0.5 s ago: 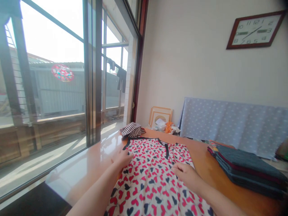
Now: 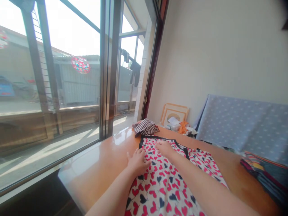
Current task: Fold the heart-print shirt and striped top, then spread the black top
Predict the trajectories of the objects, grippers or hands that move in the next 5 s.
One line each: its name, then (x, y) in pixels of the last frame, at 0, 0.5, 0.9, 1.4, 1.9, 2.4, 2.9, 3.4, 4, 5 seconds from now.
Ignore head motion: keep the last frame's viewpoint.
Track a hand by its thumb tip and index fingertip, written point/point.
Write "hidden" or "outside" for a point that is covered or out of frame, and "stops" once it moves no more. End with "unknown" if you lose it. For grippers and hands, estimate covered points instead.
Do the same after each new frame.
heart-print shirt with black trim: (166, 177) (167, 182) (167, 185) (195, 198) (198, 188) (199, 188) (200, 193) (214, 201) outside (207, 212)
left hand: (151, 162)/(148, 153) (157, 173)/(161, 161) (148, 170)/(148, 164) outside/(196, 214) outside outside outside outside outside outside
right hand: (156, 145)/(157, 150) (149, 147)/(150, 144) (166, 137)/(167, 138) (189, 137)/(188, 138) unknown

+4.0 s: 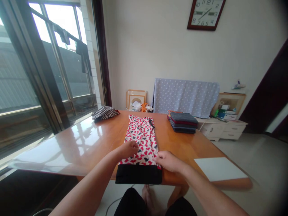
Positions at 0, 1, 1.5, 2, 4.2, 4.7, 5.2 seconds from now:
heart-print shirt with black trim: (142, 144) (139, 144) (139, 143) (136, 140) (141, 149) (136, 147) (133, 141)
left hand: (138, 153)/(138, 153) (130, 155)/(127, 155) unknown
right hand: (154, 160)/(160, 165) (157, 156)/(160, 159) (154, 158)/(154, 152) (147, 164)/(143, 157) (182, 149)/(187, 152) unknown

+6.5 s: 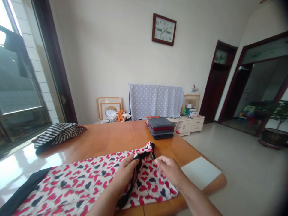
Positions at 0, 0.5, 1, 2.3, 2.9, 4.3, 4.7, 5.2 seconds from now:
heart-print shirt with black trim: (94, 183) (95, 176) (94, 174) (86, 184) (71, 202) (72, 202) (72, 200) (71, 202)
left hand: (140, 160)/(142, 161) (124, 150)/(129, 148) (125, 148)/(132, 147) (128, 150)/(133, 152) (122, 171)/(121, 172) (113, 169)/(115, 170) (109, 184)/(117, 178) (108, 189)/(114, 188)
right hand: (157, 160)/(157, 168) (155, 152)/(155, 154) unknown

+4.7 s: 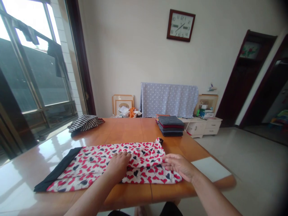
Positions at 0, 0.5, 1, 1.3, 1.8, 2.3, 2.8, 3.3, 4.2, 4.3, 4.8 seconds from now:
heart-print shirt with black trim: (104, 164) (104, 165) (107, 164) (107, 164) (110, 162) (111, 164) (111, 164) (112, 166) (120, 168) (119, 168) (116, 168)
left hand: (124, 164)/(130, 161) (124, 167)/(128, 168) (144, 174)/(145, 162) (159, 164)/(161, 153) (150, 142)/(152, 144) (162, 178)/(170, 171) (161, 173)/(167, 166) (157, 162)/(157, 166) (55, 187)/(66, 176) (58, 182)/(66, 177) (50, 174)/(54, 172)
right hand: (166, 159)/(163, 159) (166, 158)/(166, 162) (166, 156)/(166, 161) (166, 154)/(164, 157) (170, 150)/(167, 152) (165, 153)/(164, 154) (165, 156)/(162, 153) (162, 167)/(158, 156) (164, 166)/(161, 160) (163, 168)/(161, 158) (166, 165)/(163, 163)

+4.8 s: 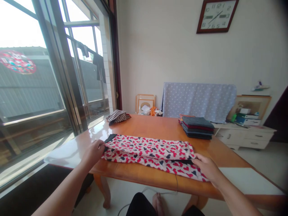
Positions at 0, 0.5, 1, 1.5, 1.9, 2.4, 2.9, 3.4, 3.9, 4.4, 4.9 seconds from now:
heart-print shirt with black trim: (145, 152) (143, 153) (146, 153) (148, 153) (147, 155) (147, 156) (149, 158) (148, 158) (148, 156) stops
left hand: (103, 145)/(104, 145) (103, 154)/(104, 153) (105, 154)/(104, 151) unknown
right hand: (192, 159)/(188, 158) (196, 172)/(191, 167) (208, 176)/(211, 180) (210, 168)/(212, 173) (210, 172)/(209, 170) (200, 177)/(195, 174) (203, 173)/(201, 170) (206, 172)/(201, 170) (177, 166)/(177, 156) (175, 158)/(175, 151) (175, 163)/(175, 155)

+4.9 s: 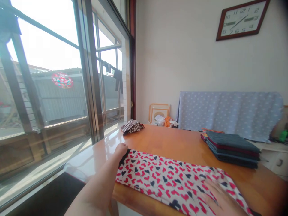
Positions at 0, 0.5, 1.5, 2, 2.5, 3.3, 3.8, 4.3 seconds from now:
heart-print shirt with black trim: (166, 179) (165, 178) (159, 178) (160, 177) (156, 174) (159, 174) (156, 174) (155, 171)
left hand: (127, 146)/(127, 149) (128, 146)/(127, 145) (137, 150)/(135, 150) (143, 150)/(141, 148) (218, 207)/(215, 190) outside/(227, 209) (232, 215)/(230, 212) (208, 176)/(208, 185)
right hand: (205, 198)/(203, 184) (207, 200)/(204, 185) (206, 181)/(206, 171) (238, 180)/(233, 178) (252, 195)/(244, 192) (257, 198)/(247, 194) (265, 198)/(253, 195) (245, 194)/(244, 206)

